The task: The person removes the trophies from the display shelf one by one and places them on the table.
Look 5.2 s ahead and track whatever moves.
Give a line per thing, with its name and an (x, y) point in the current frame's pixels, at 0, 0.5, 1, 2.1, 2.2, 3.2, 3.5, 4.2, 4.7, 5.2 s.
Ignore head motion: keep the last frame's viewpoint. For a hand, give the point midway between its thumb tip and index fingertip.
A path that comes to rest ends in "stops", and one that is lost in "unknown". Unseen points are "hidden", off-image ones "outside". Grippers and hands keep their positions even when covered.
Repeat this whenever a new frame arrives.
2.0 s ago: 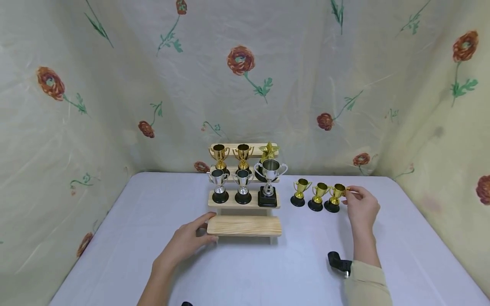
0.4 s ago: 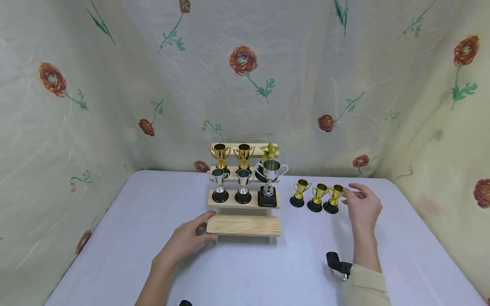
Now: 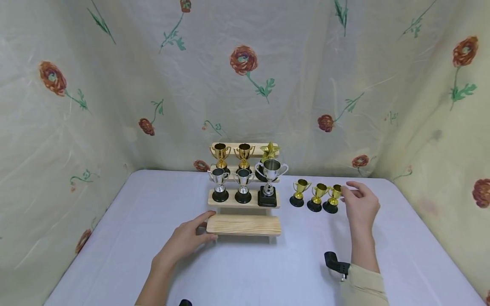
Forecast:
right hand: (347, 181) (342, 177) (336, 174) (321, 173) (321, 172) (309, 172) (303, 172) (296, 173) (292, 172) (289, 171)

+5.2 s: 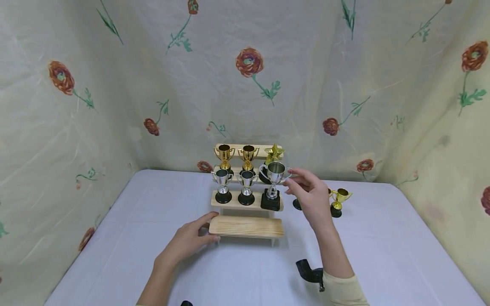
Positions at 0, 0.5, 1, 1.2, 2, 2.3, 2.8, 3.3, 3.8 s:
large silver trophy with square black base: (273, 186) (274, 187) (276, 188) (279, 189) (288, 186) (294, 186) (302, 186) (305, 189) (306, 193)
right hand: (293, 173) (293, 175) (297, 175) (299, 174) (309, 173) (314, 173) (322, 173) (324, 175) (325, 179)

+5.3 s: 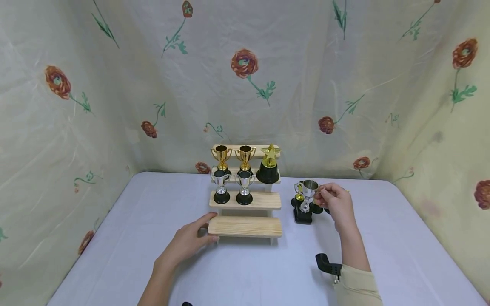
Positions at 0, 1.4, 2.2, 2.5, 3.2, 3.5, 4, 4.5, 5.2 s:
right hand: (324, 187) (323, 190) (323, 190) (325, 189) (327, 181) (324, 179) (309, 181) (299, 181) (288, 185)

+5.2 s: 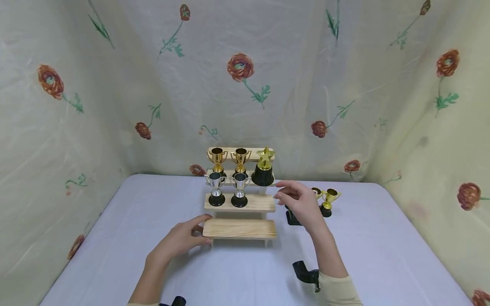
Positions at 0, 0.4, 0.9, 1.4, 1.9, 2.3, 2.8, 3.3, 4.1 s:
small silver trophy with round black base: (240, 190) (240, 190) (240, 190) (240, 190) (240, 190) (240, 190) (240, 191) (240, 192) (249, 196)
right hand: (283, 188) (278, 187) (271, 188) (267, 188) (263, 186) (261, 184) (258, 184) (256, 185) (264, 185)

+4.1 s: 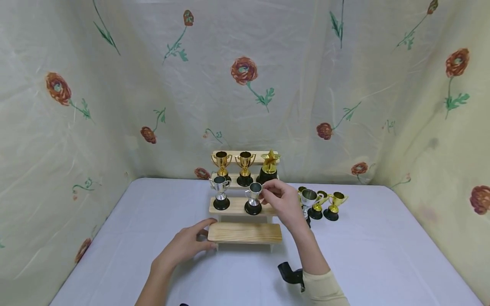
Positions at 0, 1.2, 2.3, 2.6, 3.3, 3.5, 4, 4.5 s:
small silver trophy with round black base: (254, 199) (267, 197) (283, 198) (286, 198) (295, 199) (297, 200) (301, 202) (309, 203)
right hand: (269, 188) (282, 186) (297, 186) (299, 186) (307, 187) (310, 188) (315, 190) (323, 191)

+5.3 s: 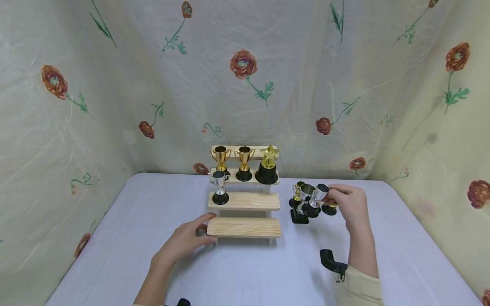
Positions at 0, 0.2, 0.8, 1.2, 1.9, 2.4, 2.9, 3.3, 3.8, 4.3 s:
small silver trophy with round black base: (316, 201) (319, 201) (324, 202) (325, 204) (323, 205) (322, 205) (321, 207) stops
right hand: (330, 187) (332, 187) (336, 188) (338, 190) (336, 192) (336, 193) (334, 195) (334, 196) stops

